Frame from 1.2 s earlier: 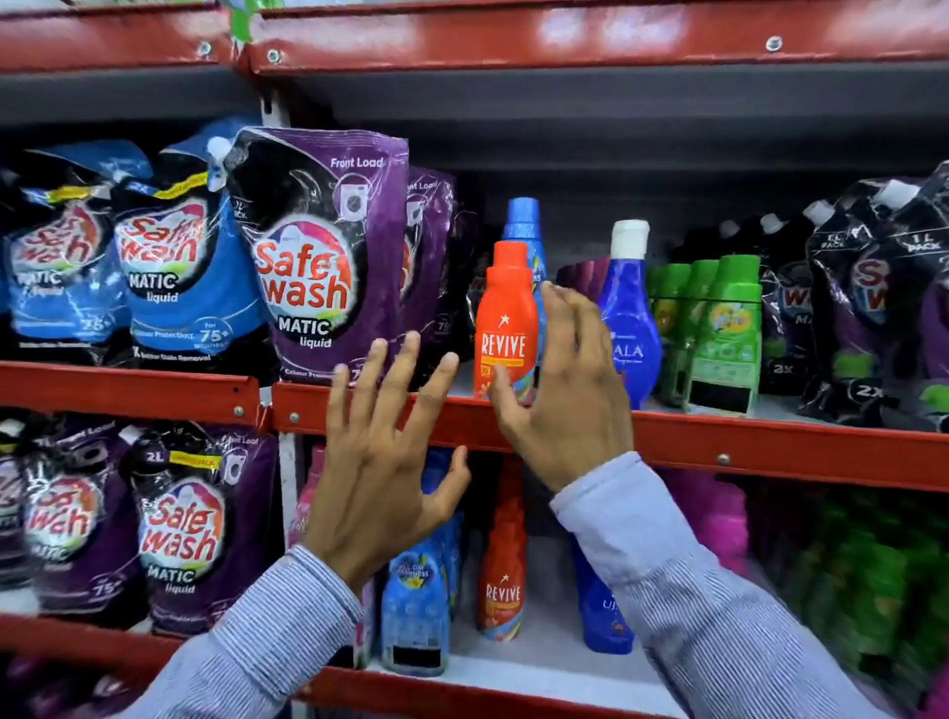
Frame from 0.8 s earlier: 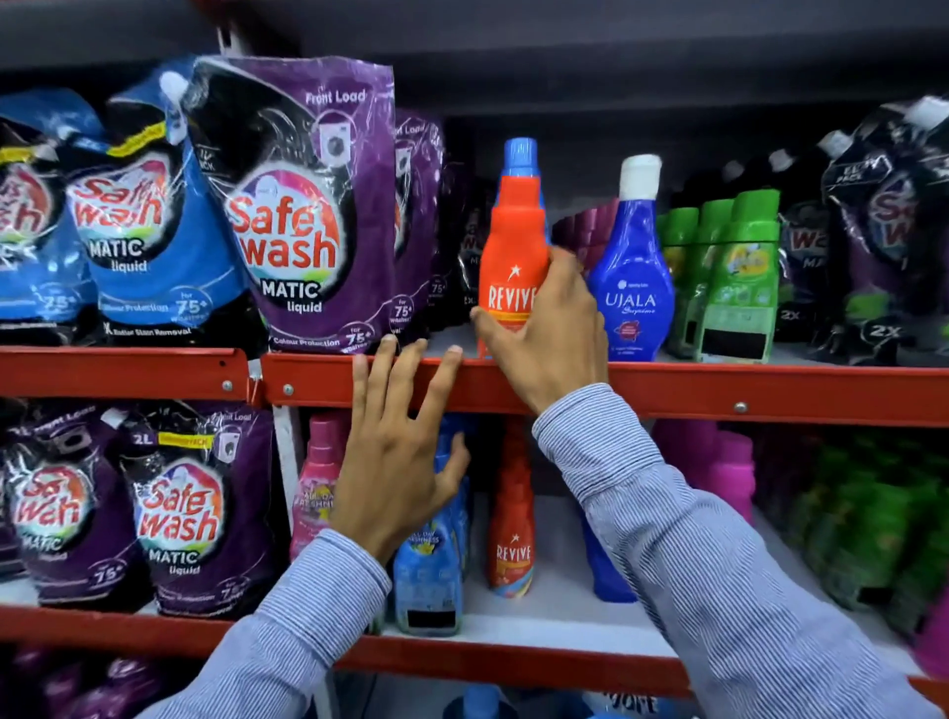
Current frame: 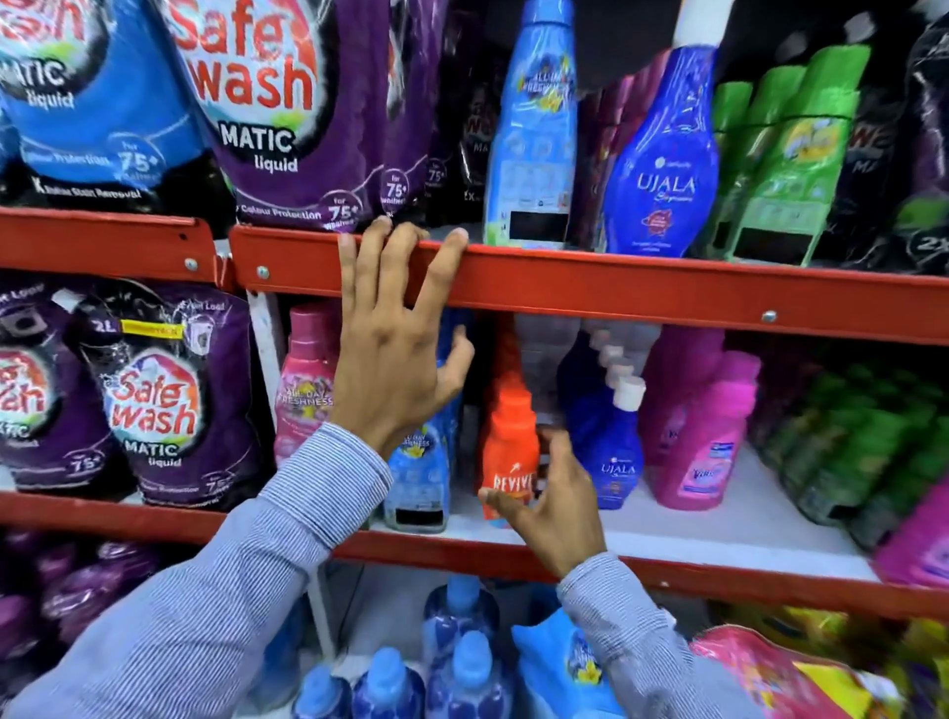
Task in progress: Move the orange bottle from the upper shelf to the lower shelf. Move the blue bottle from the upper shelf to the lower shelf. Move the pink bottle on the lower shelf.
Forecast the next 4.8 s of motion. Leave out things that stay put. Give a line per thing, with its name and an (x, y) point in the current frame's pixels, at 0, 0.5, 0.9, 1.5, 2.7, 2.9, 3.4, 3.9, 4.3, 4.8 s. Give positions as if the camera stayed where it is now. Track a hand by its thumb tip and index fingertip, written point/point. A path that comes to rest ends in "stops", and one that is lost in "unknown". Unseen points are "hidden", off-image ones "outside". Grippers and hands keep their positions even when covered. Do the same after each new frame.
orange Revive bottle: (510, 458) (497, 477) stops
dark blue Ujala bottle with white cap: (667, 156) (667, 156) (667, 156) (662, 145) (613, 473) stops
pink Vanish bottle: (922, 537) (922, 537) (922, 537) (922, 537) (922, 537) (922, 537) (922, 537) (922, 537) outside (799, 462)
left hand: (457, 329)/(446, 229) (456, 332)/(443, 230) (510, 330)/(476, 229) (578, 323)/(568, 235) (568, 327)/(558, 244) (569, 332)/(558, 246) (708, 540)/(712, 438) (711, 651)/(701, 558) (687, 651)/(703, 561) (664, 637)/(676, 564)
right hand: (478, 494)/(528, 439) (469, 512)/(519, 457) (601, 339)/(634, 275) (604, 194)/(736, 92) (573, 511)/(632, 455) (575, 510)/(634, 457) (690, 539)/(757, 480) (880, 543)/outside (884, 534)/outside (703, 506)/(780, 470)

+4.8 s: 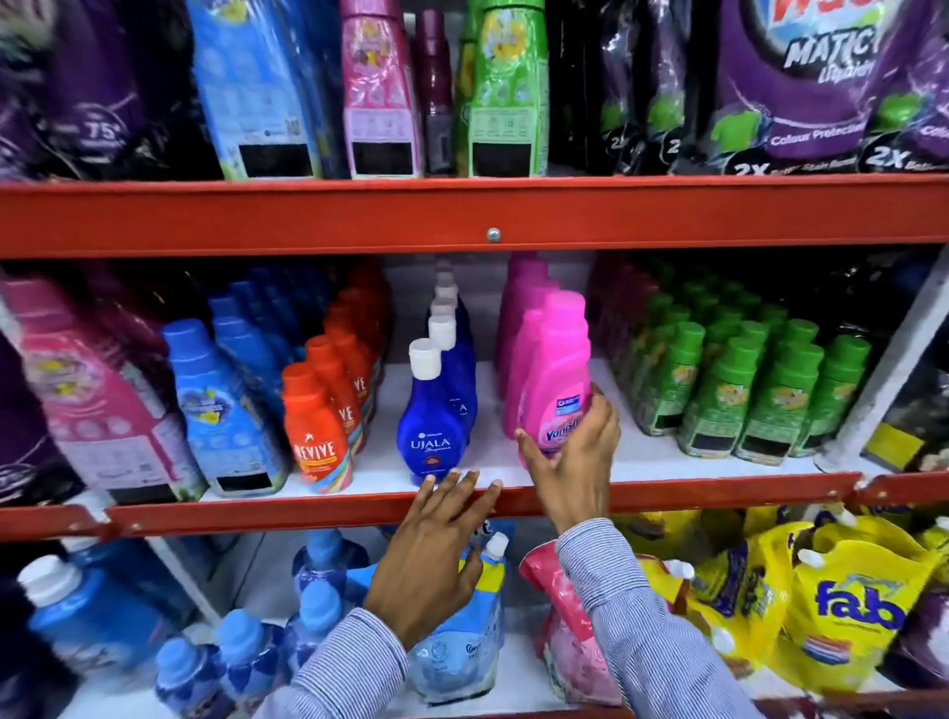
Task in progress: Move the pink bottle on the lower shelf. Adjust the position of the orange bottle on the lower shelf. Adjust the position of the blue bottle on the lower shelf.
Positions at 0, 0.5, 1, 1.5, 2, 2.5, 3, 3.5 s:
left hand: (476, 557)/(496, 490) (468, 546)/(483, 478) (275, 495)/(280, 451) (298, 483)/(290, 431) (304, 486)/(293, 434) (326, 489)/(338, 447) (413, 485)/(421, 434) (429, 479)/(413, 424)
right hand: (517, 433)/(587, 390) (515, 438)/(594, 400) (348, 455)/(353, 419) (352, 459)/(342, 430) (360, 459)/(356, 429) (440, 467)/(421, 453) (471, 459)/(467, 421) (479, 456)/(481, 422)

